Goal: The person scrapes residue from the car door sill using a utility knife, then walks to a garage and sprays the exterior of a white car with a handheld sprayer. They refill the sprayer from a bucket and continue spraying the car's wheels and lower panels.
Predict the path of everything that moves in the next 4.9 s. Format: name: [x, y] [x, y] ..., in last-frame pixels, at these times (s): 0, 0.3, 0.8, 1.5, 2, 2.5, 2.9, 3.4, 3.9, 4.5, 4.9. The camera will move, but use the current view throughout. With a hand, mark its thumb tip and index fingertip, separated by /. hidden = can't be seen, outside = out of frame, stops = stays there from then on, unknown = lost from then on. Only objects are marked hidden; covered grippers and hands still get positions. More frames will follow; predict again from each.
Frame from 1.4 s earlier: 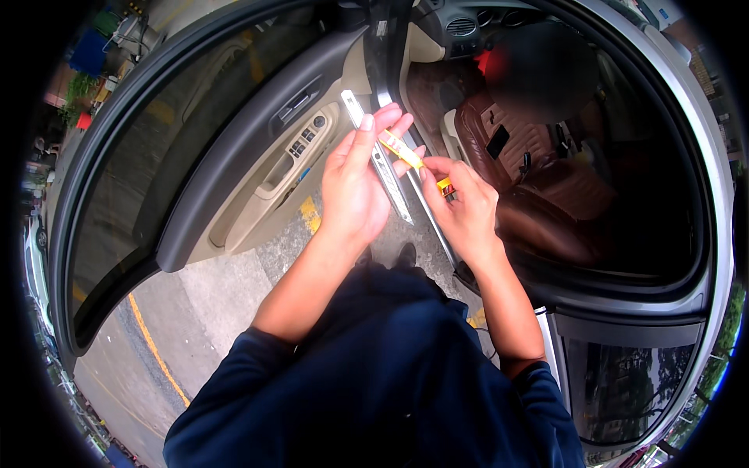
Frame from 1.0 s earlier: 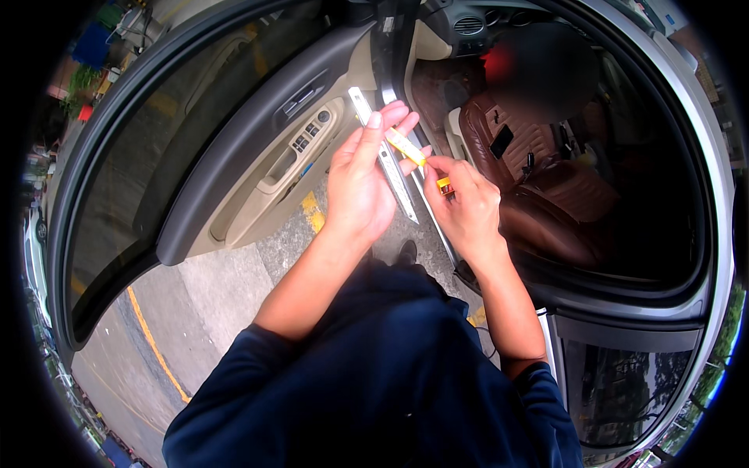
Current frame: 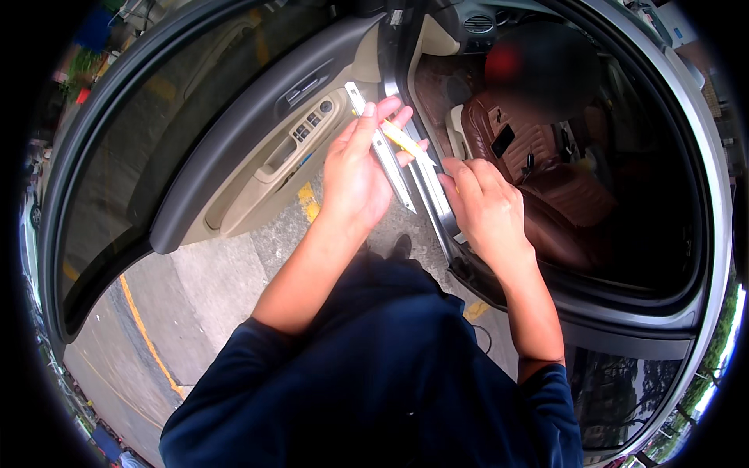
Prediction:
silver utility knife: [382, 149] [385, 150] [383, 152] [385, 148] [386, 147] [394, 155] [396, 158] stops
yellow blade case: [400, 138] [401, 140] [397, 141] [399, 138] [400, 137] [408, 146] [410, 148] [414, 152] [414, 154] [411, 150] [414, 148]
small yellow case cap: [448, 178] [452, 181] [459, 184] hidden hidden [485, 178] [488, 173] [487, 179] [486, 187] hidden hidden
left hand: [368, 107]/[393, 104] [371, 107]/[400, 106] [369, 108]/[394, 110] [370, 109]/[394, 111] [368, 107]/[390, 109] [383, 113]/[409, 117] [386, 115]/[407, 120] [391, 119]/[415, 126] [393, 120]/[417, 127] [389, 119]/[414, 123] [390, 115]/[415, 121]
right hand: [453, 184]/[453, 167] [459, 185]/[452, 167] [456, 181]/[455, 173] [465, 180]/[464, 175] [472, 180]/[470, 176] [464, 187]/[465, 183] [471, 187]/[465, 186] [462, 190]/[463, 191] [459, 194]/[465, 198] [482, 202]/[483, 201] [485, 196]/[478, 188]

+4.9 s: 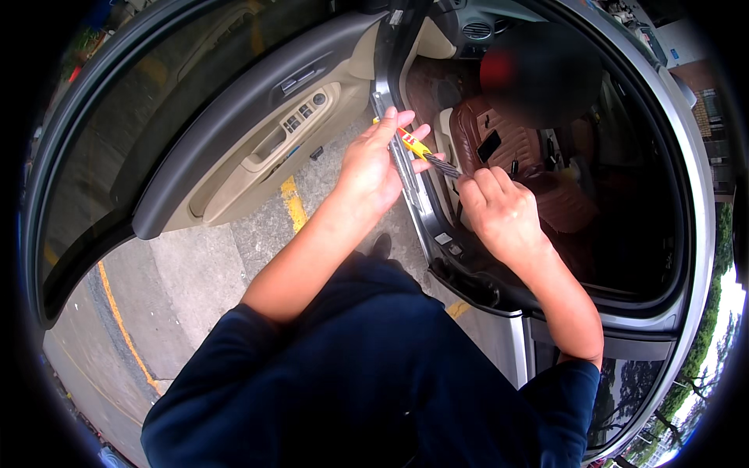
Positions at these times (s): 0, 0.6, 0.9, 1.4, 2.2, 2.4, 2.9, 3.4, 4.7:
silver utility knife: [397, 152] [396, 151] [396, 150] [396, 149] [395, 146] [413, 154] [412, 158] [413, 155] [408, 147]
yellow blade case: [410, 143] [410, 141] [411, 142] [412, 141] [411, 139] [429, 147] [428, 151] [429, 148] [426, 141]
small yellow case cap: hidden hidden hidden hidden [541, 200] [525, 166] [497, 162] hidden [520, 217]
thin silver knife blade: [446, 168] [446, 169] [447, 169] [456, 174] [486, 151] [470, 122] [445, 134] [445, 129] [441, 120]
left hand: [391, 109]/[412, 117] [388, 110]/[411, 118] [390, 110]/[414, 119] [390, 108]/[416, 117] [388, 108]/[415, 114] [407, 114]/[435, 122] [408, 117]/[434, 126] [407, 117]/[434, 124] [401, 108]/[432, 115]
right hand: [477, 194]/[471, 185] [482, 196]/[476, 185] [475, 186]/[479, 181] [495, 198]/[488, 178] [518, 178]/[520, 179] [503, 147]/[497, 149] [471, 149]/[468, 152] [482, 146]/[472, 150] [495, 216]/[494, 216]

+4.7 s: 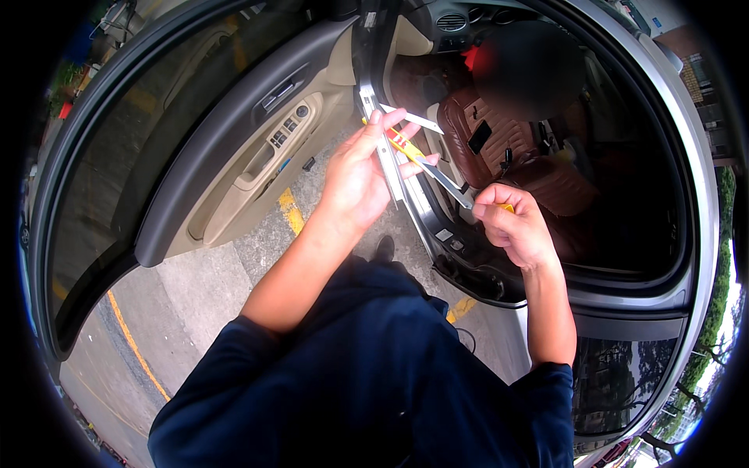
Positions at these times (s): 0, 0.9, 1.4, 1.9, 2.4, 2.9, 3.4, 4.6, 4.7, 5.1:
silver utility knife: [383, 151] [394, 153] [389, 149] [383, 130] [386, 132] [386, 138] [396, 150] [404, 164] stops
yellow blade case: [400, 143] [412, 147] [406, 142] [400, 116] [401, 120] [403, 125] [414, 138] [424, 150] stops
small yellow case cap: [507, 208] [497, 173] [496, 220] [489, 215] [483, 211] [478, 207] [478, 173] [448, 169] [447, 168] [442, 168]
thin silver knife blade: [413, 119] [429, 124] [428, 165] [427, 209] [418, 197] [413, 189] [412, 195] hidden hidden hidden
left hand: [370, 114]/[404, 116] [383, 118]/[416, 118] [377, 115]/[409, 116] [366, 89]/[397, 89] [370, 94]/[395, 93] [371, 98]/[399, 96] [384, 106]/[414, 108] [393, 118]/[422, 120] stops
right hand: [480, 211]/[479, 211] [475, 155]/[468, 158] [476, 185]/[484, 178] [459, 241]/[457, 241] [449, 234]/[446, 236] [438, 205]/[454, 184] [448, 161]/[446, 157] [437, 175]/[442, 158] stops

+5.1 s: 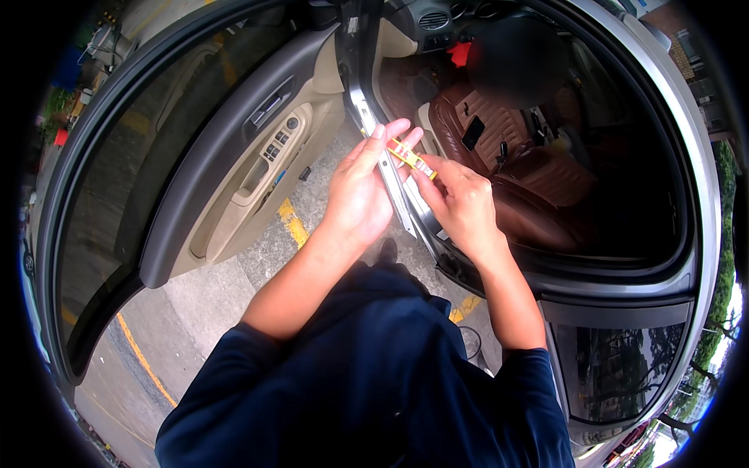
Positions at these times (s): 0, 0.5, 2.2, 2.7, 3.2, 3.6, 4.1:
silver utility knife: [387, 170] [387, 170] [446, 125] [439, 118] [448, 116] [448, 115] [432, 131]
yellow blade case: [407, 157] [410, 154] [541, 113] [540, 108] [538, 102] [538, 102] [542, 111]
left hand: [376, 130]/[406, 127] [374, 131]/[403, 128] [438, 115]/[446, 117] [434, 109]/[441, 111] [442, 104]/[449, 105] [440, 100]/[448, 101] [419, 110]/[423, 107]
right hand: [421, 179]/[425, 159] [421, 170]/[425, 155] [537, 121]/[542, 119] [474, 112]/[474, 110] [474, 109]/[476, 108] [538, 119]/[537, 119] [542, 117]/[546, 116]

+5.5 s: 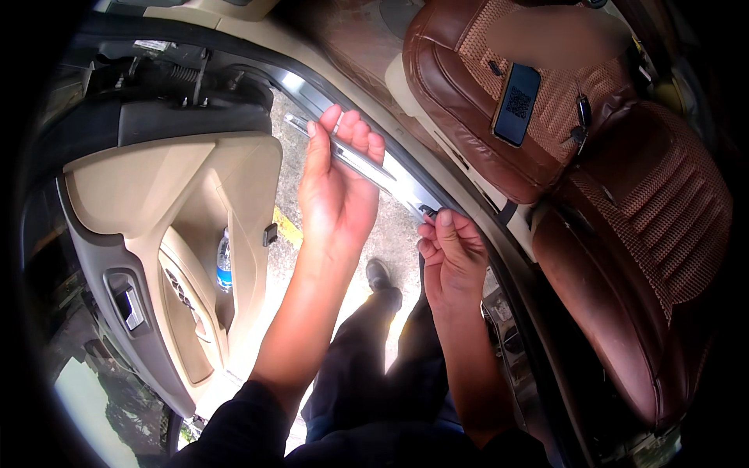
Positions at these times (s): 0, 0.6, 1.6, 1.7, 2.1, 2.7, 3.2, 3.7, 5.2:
silver utility knife: [353, 160] [346, 157] [380, 177] [387, 177] [381, 153] [375, 139] [376, 151] [384, 151] [457, 175]
black knife slider: [427, 212] [413, 206] [401, 210] [398, 201] [402, 173] [396, 155] [399, 167] [405, 168] hidden
black knife end cap: [494, 67] [494, 67] [494, 67] [494, 67] [496, 67] [445, 173] [425, 194] [427, 192] hidden
left hand: [306, 127]/[333, 112] [306, 129]/[332, 116] [366, 159]/[394, 162] [374, 162]/[402, 165] [359, 132]/[385, 129] [348, 113]/[375, 109] [350, 126]/[377, 121] [361, 130]/[386, 129] [463, 171]/[460, 146]
right hand: [447, 217]/[443, 213] [429, 209]/[423, 207] [410, 217]/[419, 220] [406, 217]/[419, 218] [498, 69]/[507, 60] [447, 180]/[450, 164] [425, 201]/[430, 196] [439, 193]/[441, 195] [571, 123]/[585, 119]

